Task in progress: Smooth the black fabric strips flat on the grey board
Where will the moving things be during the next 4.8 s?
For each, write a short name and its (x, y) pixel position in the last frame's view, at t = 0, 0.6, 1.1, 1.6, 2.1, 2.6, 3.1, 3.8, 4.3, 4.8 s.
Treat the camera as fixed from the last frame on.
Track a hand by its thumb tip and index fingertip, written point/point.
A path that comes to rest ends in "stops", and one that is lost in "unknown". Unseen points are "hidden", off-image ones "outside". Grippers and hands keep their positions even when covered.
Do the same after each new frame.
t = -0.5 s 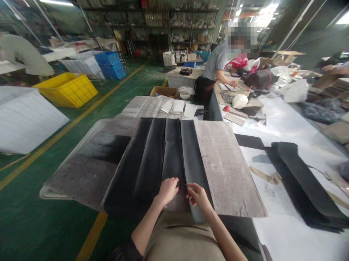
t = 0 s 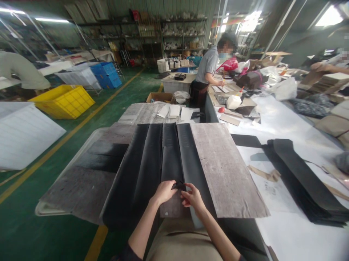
stack of black fabric strips: (171, 162) (172, 161) (172, 159) (173, 158) (174, 157) (174, 156) stops
left hand: (177, 189)/(176, 188) (176, 189)/(175, 185) (179, 183)/(176, 184) (181, 183)/(176, 186) (181, 181)/(174, 183) (177, 178)/(173, 180) (174, 176)/(170, 178) stops
right hand: (182, 190)/(184, 185) (181, 191)/(183, 191) (179, 199)/(181, 197) (178, 201)/(178, 196) (175, 197)/(175, 186) (181, 195)/(181, 183) (185, 194)/(182, 189) (178, 192)/(178, 187) (172, 192)/(174, 189) (164, 199)/(166, 199)

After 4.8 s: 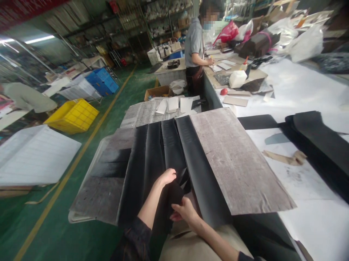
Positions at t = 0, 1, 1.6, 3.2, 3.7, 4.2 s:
left hand: (179, 175)/(176, 178) (189, 177)/(186, 186) (183, 190)/(185, 183) unknown
right hand: (171, 203)/(173, 203) (197, 186)/(196, 194) (196, 192)/(195, 194) unknown

